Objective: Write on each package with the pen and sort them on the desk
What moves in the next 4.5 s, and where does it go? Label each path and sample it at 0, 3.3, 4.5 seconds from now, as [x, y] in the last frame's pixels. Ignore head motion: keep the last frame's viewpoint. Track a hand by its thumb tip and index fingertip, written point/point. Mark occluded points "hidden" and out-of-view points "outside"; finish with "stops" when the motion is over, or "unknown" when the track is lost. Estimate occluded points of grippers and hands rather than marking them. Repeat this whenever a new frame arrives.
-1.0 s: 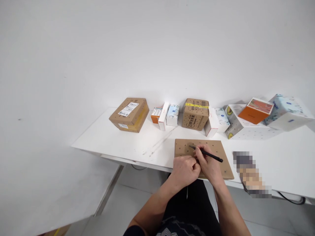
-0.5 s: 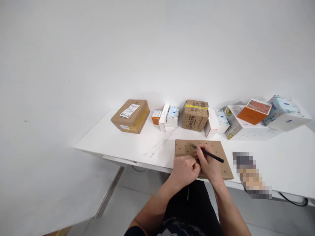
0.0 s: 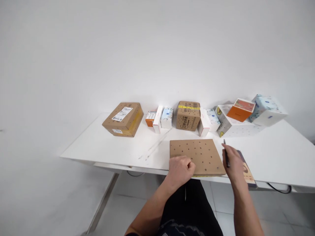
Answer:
black pen: [226, 154] hidden [212, 154]
flat dotted cardboard box with yellow tape: [196, 157] [196, 157] [186, 161]
left hand: [187, 163]/[186, 170] [188, 164]/[189, 170] [160, 145]/[162, 150]

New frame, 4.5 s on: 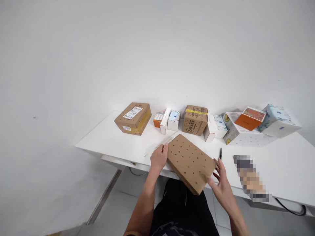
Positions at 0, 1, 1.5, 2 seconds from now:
flat dotted cardboard box with yellow tape: [190, 163] [203, 164] [203, 135] [203, 109]
left hand: [165, 144]/[167, 150] [159, 142]/[166, 145] [127, 120]/[114, 118] unknown
right hand: [206, 175]/[216, 158] [218, 186]/[227, 163] unknown

